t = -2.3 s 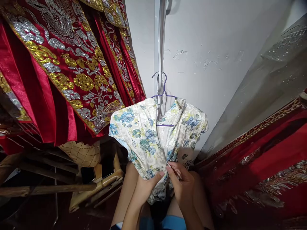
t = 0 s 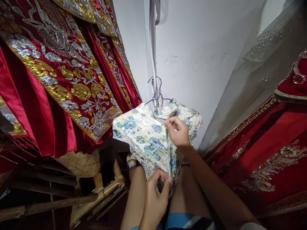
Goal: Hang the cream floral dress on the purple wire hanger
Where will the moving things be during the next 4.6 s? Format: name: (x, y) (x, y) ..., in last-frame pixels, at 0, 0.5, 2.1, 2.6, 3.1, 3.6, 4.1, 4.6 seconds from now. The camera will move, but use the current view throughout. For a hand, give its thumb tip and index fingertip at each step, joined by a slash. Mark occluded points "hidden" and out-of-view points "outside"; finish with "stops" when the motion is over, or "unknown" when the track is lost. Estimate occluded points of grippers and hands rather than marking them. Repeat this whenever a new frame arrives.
cream floral dress: (157, 142) (160, 139) (162, 163) (164, 186) (168, 168) (172, 163) (158, 158) (157, 144)
purple wire hanger: (159, 100) (159, 100) (159, 100) (159, 100) (159, 100) (159, 100) (159, 100) (162, 108)
left hand: (170, 175)/(170, 182) (166, 173)/(167, 177) (143, 142)/(144, 144) (169, 154)/(169, 145) (152, 170)/(145, 179) (167, 174)/(166, 169) (128, 157)/(127, 158) (126, 128)/(127, 128)
right hand: (166, 122)/(166, 126) (168, 113)/(168, 116) (165, 154)/(166, 163) unknown

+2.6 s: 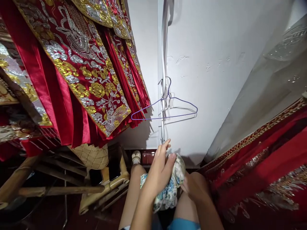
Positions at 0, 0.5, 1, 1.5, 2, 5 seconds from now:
cream floral dress: (169, 185) (173, 168) (178, 164) (164, 157) (164, 144) (132, 171)
left hand: (176, 154)/(176, 145) (157, 168)/(150, 177) (172, 174)/(171, 169) (135, 153)/(134, 154) (135, 125)/(135, 126) unknown

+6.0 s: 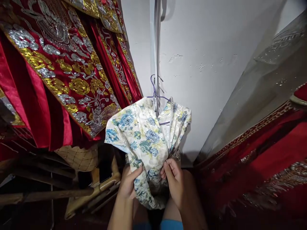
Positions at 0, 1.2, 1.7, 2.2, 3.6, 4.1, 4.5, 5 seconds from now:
cream floral dress: (149, 146) (146, 147) (155, 140) (147, 144) (157, 131) (163, 155) (162, 184) (160, 162)
left hand: (145, 163)/(147, 155) (143, 169)/(144, 164) (147, 170)/(146, 166) (158, 175)/(157, 180) (117, 121)/(118, 123) (143, 139)/(142, 140) (168, 163)/(174, 159) (150, 165)/(138, 171)
right hand: (165, 163)/(163, 171) (175, 164)/(173, 164) (158, 169)/(155, 174) (159, 118)/(159, 123) (153, 145)/(154, 149) (170, 164)/(169, 173) unknown

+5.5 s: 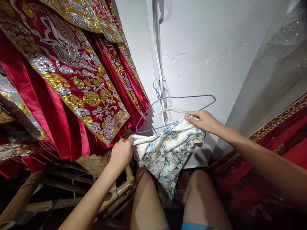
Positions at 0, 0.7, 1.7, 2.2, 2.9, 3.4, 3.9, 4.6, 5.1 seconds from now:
cream floral dress: (167, 152) (167, 149) (173, 147) (176, 140) (166, 142) (158, 162) (191, 193) (173, 146) (171, 143)
purple wire hanger: (168, 110) (167, 111) (169, 106) (162, 101) (159, 97) (136, 118) (137, 112) (166, 109) (166, 109)
left hand: (128, 145)/(133, 142) (129, 129)/(133, 128) (139, 113)/(143, 113) (138, 115)/(136, 117) (124, 109)/(139, 114) (139, 120)/(138, 127) (152, 125)/(142, 115) (147, 161)/(139, 153) (169, 152)/(166, 149)
right hand: (185, 119)/(184, 121) (184, 124)/(185, 128) (205, 119)/(203, 101) unknown

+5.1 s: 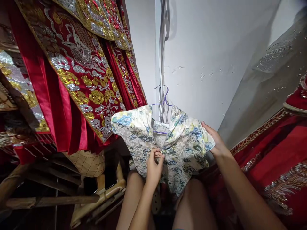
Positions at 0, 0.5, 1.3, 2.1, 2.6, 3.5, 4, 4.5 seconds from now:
left hand: (163, 154)/(160, 151) (166, 153)/(165, 159) (164, 171)/(164, 180) (162, 169)/(163, 178) (169, 173)/(169, 181) (166, 176)/(165, 180) (165, 174)/(166, 174) (165, 177)/(166, 179)
right hand: (200, 122)/(193, 126) (206, 120)/(206, 116) (164, 173)/(162, 172) (165, 173)/(161, 173) (168, 172)/(166, 177) (170, 168)/(171, 182) (163, 172)/(166, 179) (169, 170)/(172, 174)

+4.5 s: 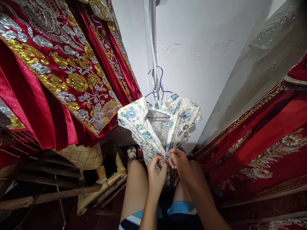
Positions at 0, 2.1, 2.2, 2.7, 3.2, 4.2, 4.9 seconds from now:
cream floral dress: (159, 131) (176, 160) (175, 166) (168, 149) (159, 144) (162, 137) (163, 141)
purple wire hanger: (159, 100) (159, 100) (159, 100) (159, 100) (159, 100) (167, 101) (163, 102)
left hand: (164, 161)/(165, 163) (173, 145)/(174, 143) (180, 152)/(181, 139) (159, 161)/(153, 165) (132, 144)/(127, 152) (119, 123)/(122, 125) (130, 104)/(137, 104)
right hand: (167, 155)/(170, 159) (181, 146)/(177, 153) (184, 139)/(170, 143) (164, 127)/(164, 127) (174, 115)/(174, 116) (182, 116)/(187, 120) (187, 118)/(193, 102)

